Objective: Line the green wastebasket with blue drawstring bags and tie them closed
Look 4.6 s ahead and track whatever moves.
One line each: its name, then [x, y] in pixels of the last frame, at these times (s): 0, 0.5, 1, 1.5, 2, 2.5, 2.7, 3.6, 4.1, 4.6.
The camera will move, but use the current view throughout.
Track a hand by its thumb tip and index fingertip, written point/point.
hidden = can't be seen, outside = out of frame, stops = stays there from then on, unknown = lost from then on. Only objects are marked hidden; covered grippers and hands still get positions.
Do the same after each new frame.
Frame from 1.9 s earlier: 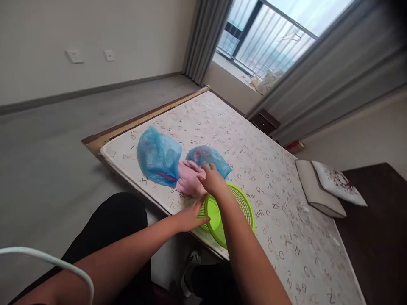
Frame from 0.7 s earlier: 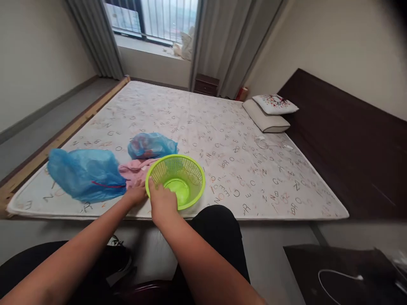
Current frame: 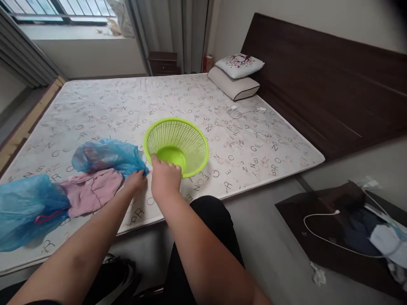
green plastic wastebasket: [177, 149] [166, 161] [155, 171] stops
blue drawstring bag: [102, 162] [98, 166] [99, 175] [97, 179] [94, 180] [103, 176] [104, 175] [110, 173] [109, 175] [111, 178]
right hand: [155, 167]/[151, 155] [152, 174]/[148, 167] [74, 210]/[86, 207] [71, 210]/[80, 207] [56, 218]/[74, 209] [72, 211]/[81, 206] [74, 212]/[79, 208] [85, 199]/[91, 198] [87, 212]/[84, 210] [93, 200]/[92, 201]

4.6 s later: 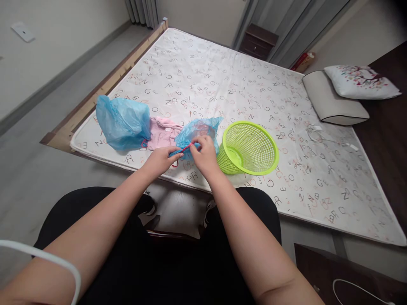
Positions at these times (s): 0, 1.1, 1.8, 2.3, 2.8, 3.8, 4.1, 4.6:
blue drawstring bag: [198, 134] [200, 140] [200, 141] [198, 142] [196, 145] [190, 140] [201, 137] [194, 140]
left hand: [183, 154]/[182, 155] [179, 154]/[173, 165] [186, 160]/[179, 168] [185, 161]/[180, 169] [181, 165]/[177, 169] [174, 142]/[170, 143] [184, 150]/[183, 148] [174, 146]/[171, 148]
right hand: [192, 145]/[191, 145] [189, 155]/[188, 153] [210, 138]/[210, 133] [211, 134]/[212, 133] [219, 130]/[212, 131] [203, 138]/[203, 138] [183, 146]/[185, 145] [193, 150]/[190, 148]

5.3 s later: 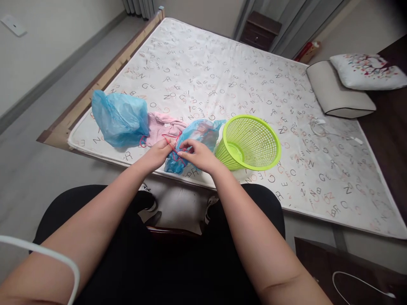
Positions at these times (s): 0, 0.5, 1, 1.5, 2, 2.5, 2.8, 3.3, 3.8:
blue drawstring bag: [196, 138] [195, 137] [193, 140] [193, 145] [198, 141] [196, 143] [191, 148] stops
left hand: [180, 143]/[175, 150] [169, 137]/[169, 147] [184, 149]/[183, 142] [178, 147]/[175, 153] [181, 146]/[175, 154] [182, 153]/[180, 152] [166, 149]/[171, 149] [179, 157]/[179, 159] [177, 175]/[175, 178]
right hand: [178, 153]/[180, 151] [190, 141]/[191, 143] [188, 140]/[189, 144] [199, 136]/[198, 133] [183, 148]/[183, 148] [188, 147]/[188, 149] [205, 136]/[204, 138] [208, 128]/[208, 132] [223, 128]/[218, 128]

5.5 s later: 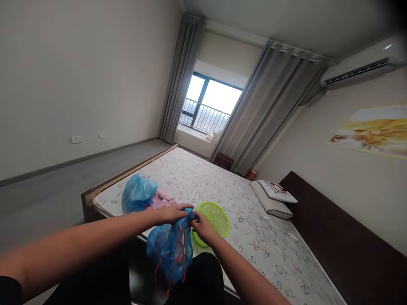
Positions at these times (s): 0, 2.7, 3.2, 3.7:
blue drawstring bag: [172, 245] hidden [121, 233] [157, 238]
white and orange cloth bundle: hidden hidden [187, 196] [192, 181]

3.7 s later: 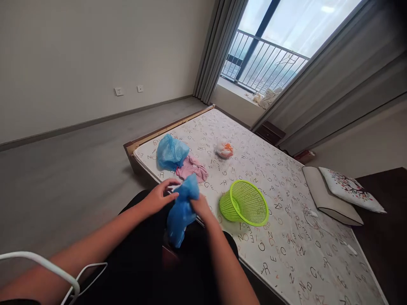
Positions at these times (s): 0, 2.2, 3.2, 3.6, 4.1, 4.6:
blue drawstring bag: [182, 210] [213, 197] [236, 212] stops
blue drawstring bag: [172, 152] [180, 152] [193, 214] [189, 237] [186, 243] [185, 233]
left hand: [177, 193]/[179, 185] [175, 145]/[174, 140] [187, 224]/[186, 215] [178, 218]/[179, 213] [180, 229]/[184, 224] [171, 195]/[166, 197]
right hand: [191, 196]/[188, 195] [212, 219]/[208, 215] [204, 218]/[202, 222] [206, 230]/[210, 212] [204, 225]/[199, 221] [207, 242]/[197, 237]

